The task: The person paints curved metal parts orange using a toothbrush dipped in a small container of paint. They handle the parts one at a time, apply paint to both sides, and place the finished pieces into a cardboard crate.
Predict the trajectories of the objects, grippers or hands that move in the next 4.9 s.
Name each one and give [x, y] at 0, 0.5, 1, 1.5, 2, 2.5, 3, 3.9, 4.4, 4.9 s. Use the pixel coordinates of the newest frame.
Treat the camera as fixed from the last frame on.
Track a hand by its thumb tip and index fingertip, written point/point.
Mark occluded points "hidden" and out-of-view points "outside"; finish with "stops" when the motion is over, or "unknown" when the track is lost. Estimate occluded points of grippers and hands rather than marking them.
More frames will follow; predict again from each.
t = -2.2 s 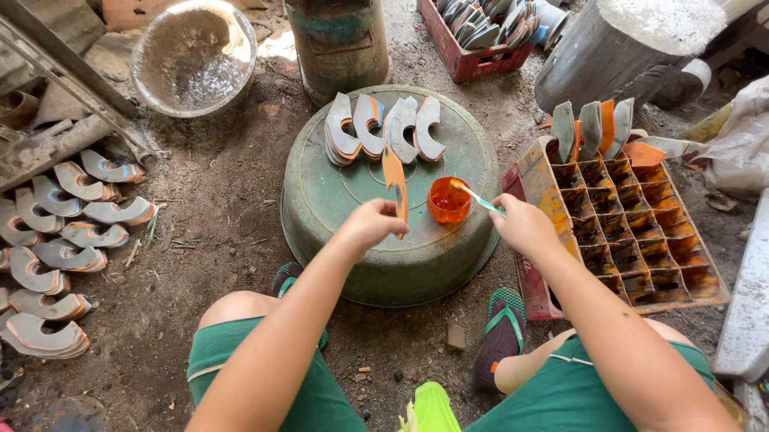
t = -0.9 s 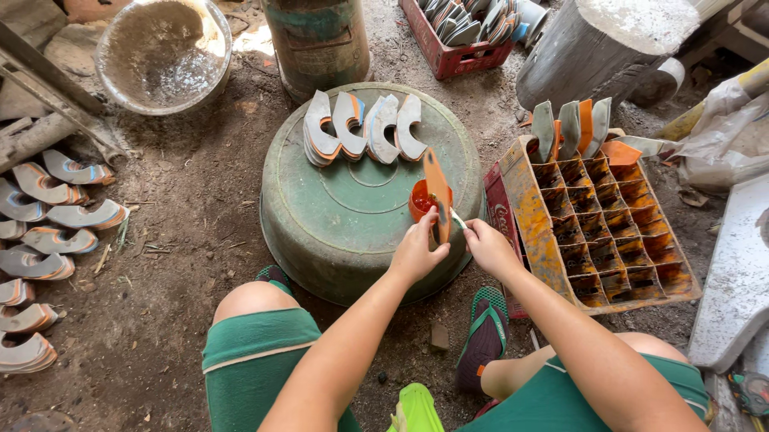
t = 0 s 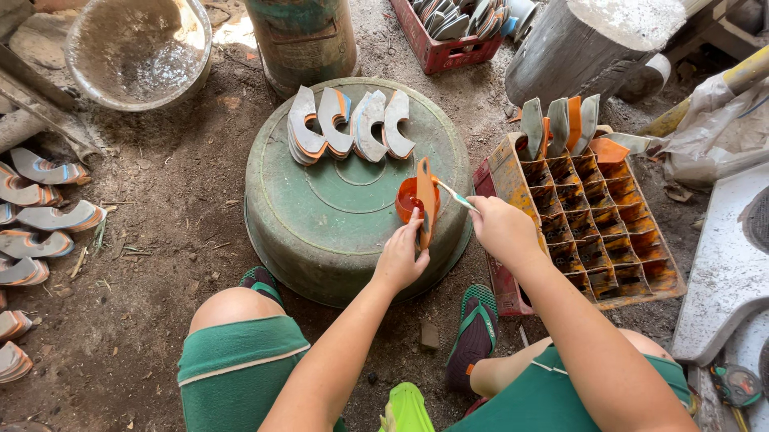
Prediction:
curved orange metal part: [424, 200] [431, 208] [383, 139] [382, 183] [386, 178] [386, 178] [406, 188] [405, 190] [411, 194] [409, 187]
green and white toothbrush: [457, 197] [452, 203] [454, 191] [446, 212] [444, 211] [447, 202] [436, 193] [436, 199] [442, 184] [459, 179]
left hand: [426, 252]/[420, 218] [423, 260]/[423, 227] [407, 200]/[388, 166] [381, 232]/[373, 207] [380, 225]/[375, 200] [370, 226]/[369, 204] [376, 227]/[387, 205] [366, 230]/[383, 202] stops
right hand: [472, 211]/[470, 202] [465, 216]/[464, 208] [474, 210]/[472, 198] [461, 227]/[458, 216] [461, 225]/[457, 218] [464, 222]/[462, 208] [456, 215]/[447, 199] [464, 212]/[452, 201] [463, 207]/[454, 194] [480, 199]/[472, 178]

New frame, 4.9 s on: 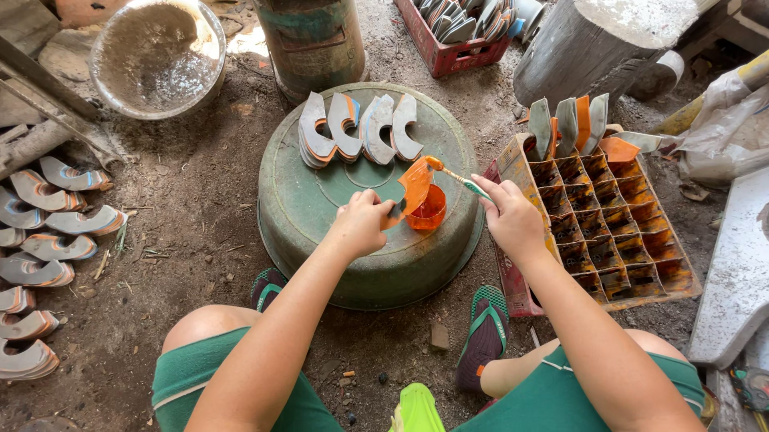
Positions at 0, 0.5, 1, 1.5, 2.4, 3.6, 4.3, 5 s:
curved orange metal part: [415, 190] [407, 189] [420, 190] [422, 196] [411, 190] [424, 195] [393, 172] [399, 174]
green and white toothbrush: [464, 181] [447, 195] [448, 187] [449, 193] [450, 187] [468, 186] [466, 177] [432, 190]
left hand: [377, 235]/[393, 206] [370, 236]/[383, 204] [376, 233]/[394, 203] [375, 237]/[395, 209] [377, 235]/[389, 199] [377, 234]/[397, 208] [385, 206]/[388, 189] [384, 198]/[402, 182]
right hand: [485, 201]/[477, 180] [470, 215]/[459, 198] [474, 207]/[464, 187] [477, 207]/[463, 192] [476, 207]/[465, 189] [488, 202]/[480, 188] [486, 198]/[477, 182] [452, 214]/[447, 195]

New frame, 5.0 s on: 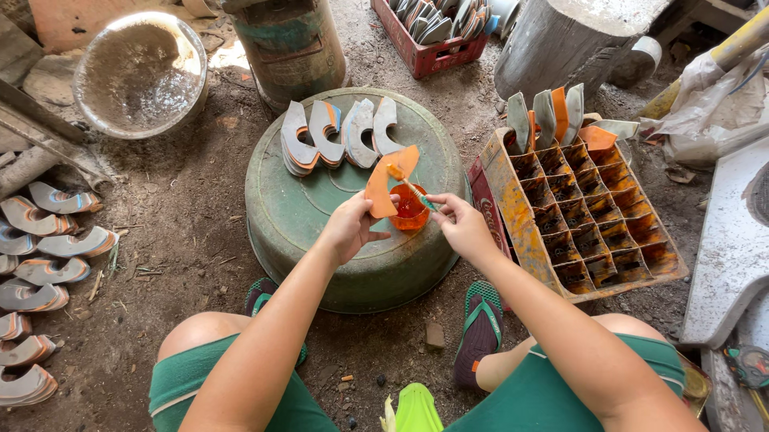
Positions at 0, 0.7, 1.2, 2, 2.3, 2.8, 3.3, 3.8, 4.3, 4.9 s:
curved orange metal part: [382, 179] [386, 186] [365, 175] [361, 180] [374, 180] [375, 180] [366, 179] [360, 174] [374, 179] [381, 179]
green and white toothbrush: [417, 192] [439, 180] [425, 201] [438, 186] [434, 182] [433, 183] [427, 190] [426, 193] [422, 191] [415, 182]
left hand: [369, 203]/[386, 187] [374, 211]/[390, 195] [354, 205]/[368, 189] [353, 207]/[366, 189] [360, 212]/[376, 194] [360, 215]/[377, 196] [354, 209]/[368, 193] [350, 201]/[362, 187] [364, 209]/[377, 194] [367, 207]/[381, 193]
right hand: [437, 214]/[431, 196] [453, 202]/[446, 189] [446, 204]/[440, 203] [460, 202]/[457, 191] [447, 203]/[446, 192] [446, 201]/[446, 194] [447, 207]/[445, 197] [447, 208]/[440, 206] [438, 206]/[438, 198] [429, 204]/[427, 193]

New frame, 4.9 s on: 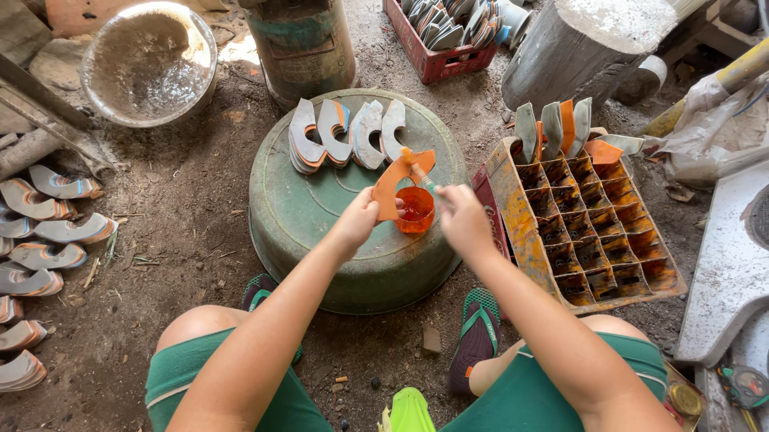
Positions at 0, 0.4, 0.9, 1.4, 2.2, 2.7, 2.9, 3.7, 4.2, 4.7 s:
curved orange metal part: [392, 176] [388, 178] [388, 178] [385, 173] [385, 172] [388, 175] [387, 174] [387, 181] [408, 192] [395, 194]
green and white toothbrush: [427, 181] [408, 194] [437, 177] [434, 177] [455, 175] [411, 190] [434, 176] [426, 203] [450, 176] [438, 187]
left hand: [377, 203]/[391, 191] [371, 204]/[386, 192] [369, 203]/[384, 189] [368, 204]/[385, 189] [363, 200]/[381, 185] [367, 203]/[384, 186] [365, 200]/[381, 187] [371, 233]/[370, 202] [356, 225]/[376, 207] [347, 225]/[365, 207]
right hand: [439, 203]/[438, 193] [435, 211]/[433, 202] [451, 199]/[449, 190] [455, 199]/[451, 190] [466, 193]/[466, 187] [431, 212]/[429, 202] [445, 198]/[445, 188] [440, 213]/[442, 203] [466, 189]/[468, 181] [454, 200]/[454, 191]

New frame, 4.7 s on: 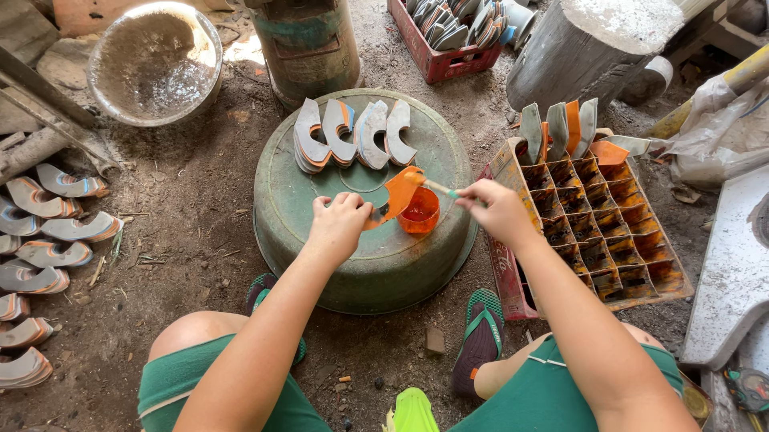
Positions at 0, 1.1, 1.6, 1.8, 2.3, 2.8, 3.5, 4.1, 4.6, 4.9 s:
curved orange metal part: [399, 197] [407, 198] [412, 202] [408, 200] [410, 202] [382, 186] [364, 179] [374, 188] [368, 186] [376, 187]
green and white toothbrush: [442, 190] [439, 197] [440, 187] [433, 198] [431, 200] [412, 209] [392, 202] [408, 194] [432, 183] [436, 182]
left hand: [351, 227]/[368, 209] [373, 235]/[380, 201] [378, 243]/[374, 187] [378, 240]/[374, 183] [375, 243]/[377, 188] [380, 217]/[360, 189] [346, 212]/[357, 207] [353, 216]/[367, 209] stops
right hand: [458, 203]/[458, 194] [454, 210]/[457, 203] [457, 203]/[459, 196] [450, 210]/[451, 203] [448, 213]/[448, 204] [436, 222]/[431, 215] [412, 214]/[413, 206] [425, 207]/[429, 202] [444, 200]/[448, 195] [447, 198]/[452, 192]

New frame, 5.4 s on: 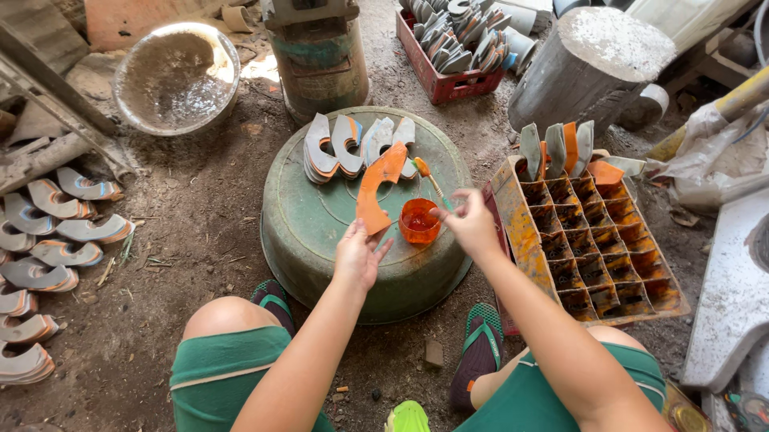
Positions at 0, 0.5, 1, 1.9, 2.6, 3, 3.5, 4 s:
curved orange metal part: [373, 184] [387, 173] [423, 202] [403, 200] [383, 175] [369, 175] [369, 171] [413, 191]
green and white toothbrush: [436, 187] [439, 176] [460, 146] [449, 154] [426, 176] [435, 193] [428, 172] [455, 149]
left hand: [359, 220]/[372, 214] [403, 216]/[394, 204] [378, 218]/[389, 167] [403, 224]/[386, 197] [382, 212]/[384, 214] [370, 206]/[373, 208] [378, 204]/[381, 206] [379, 210]/[386, 172]
right hand: [436, 211]/[456, 198] [423, 207]/[423, 206] [458, 183]/[453, 182] [442, 189]/[438, 192] [447, 188]/[447, 188] [452, 199]/[452, 199] [432, 194]/[434, 202] [454, 180]/[451, 182]

